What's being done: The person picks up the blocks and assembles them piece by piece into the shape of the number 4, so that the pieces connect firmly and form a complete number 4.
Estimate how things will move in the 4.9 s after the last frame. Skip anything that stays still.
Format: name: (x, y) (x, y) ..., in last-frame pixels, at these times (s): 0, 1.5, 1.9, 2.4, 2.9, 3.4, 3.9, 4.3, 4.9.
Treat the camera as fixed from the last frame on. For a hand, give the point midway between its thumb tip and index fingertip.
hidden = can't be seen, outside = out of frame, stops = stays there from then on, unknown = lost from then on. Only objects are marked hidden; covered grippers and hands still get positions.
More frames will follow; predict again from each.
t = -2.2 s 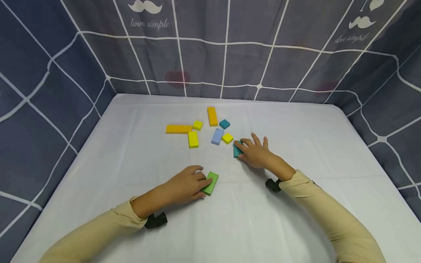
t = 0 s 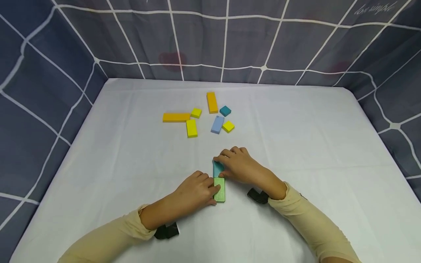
small yellow square block: (228, 126) (228, 126) (228, 126) (228, 126) (228, 126) (228, 126) (228, 127) (226, 130) (223, 139)
right hand: (215, 170) (216, 168) (216, 168) (216, 168) (218, 161) (223, 132) (224, 135) (224, 140) (222, 151)

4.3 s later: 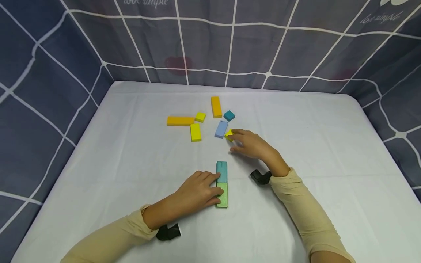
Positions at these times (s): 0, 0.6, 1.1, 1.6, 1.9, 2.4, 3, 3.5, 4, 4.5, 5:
small yellow square block: (230, 135) (226, 144) (225, 148) (222, 153) (222, 155) stops
left hand: (220, 199) (221, 200) (221, 199) (221, 199) (221, 199) (220, 199) (221, 199) (221, 200) (221, 198) (221, 193) (222, 185)
right hand: (228, 145) (225, 156) (225, 158) (225, 161) (225, 162) (224, 163) (224, 163) (224, 163) (226, 163) (225, 162) (225, 156)

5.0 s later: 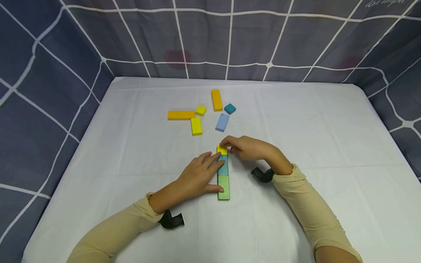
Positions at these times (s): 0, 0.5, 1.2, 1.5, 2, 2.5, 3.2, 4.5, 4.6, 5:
light blue rectangular block: (222, 122) (222, 122) (222, 122) (222, 122) (223, 124) (226, 129) (236, 144) (237, 151) stops
right hand: (226, 149) (226, 146) (220, 141) (218, 129) (220, 125) (226, 130) (238, 145) (235, 153) stops

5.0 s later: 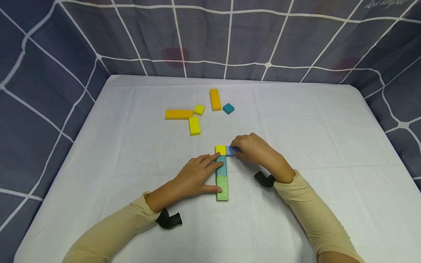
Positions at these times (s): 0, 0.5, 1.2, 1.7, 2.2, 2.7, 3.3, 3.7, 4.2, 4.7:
long orange block: (216, 100) (216, 100) (216, 100) (216, 100) (216, 100) (216, 100) (213, 101) (213, 100) (214, 106) (215, 112)
right hand: (233, 153) (228, 150) (227, 152) (227, 152) (227, 152) (231, 128) (213, 107) (214, 107) (215, 114) (216, 121)

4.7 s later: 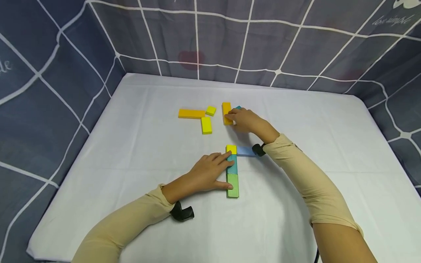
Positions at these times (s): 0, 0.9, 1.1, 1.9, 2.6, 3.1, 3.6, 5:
long orange block: (227, 113) (230, 128) (231, 130) stops
right hand: (227, 121) (230, 138) (231, 140) (231, 143) (231, 144) (230, 147) (230, 157) unknown

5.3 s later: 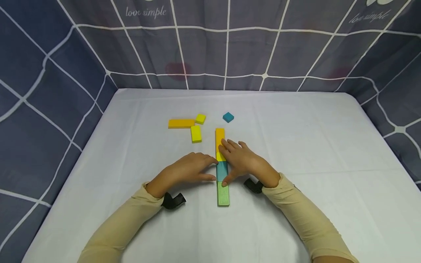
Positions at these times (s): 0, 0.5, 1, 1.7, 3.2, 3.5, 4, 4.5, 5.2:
yellow rectangular block: (196, 134) (196, 134) (196, 134) (197, 135) (206, 158) (205, 158) (206, 157) stops
left hand: (215, 173) (214, 164) (207, 143) (194, 137) (207, 161) (207, 161) (207, 160) stops

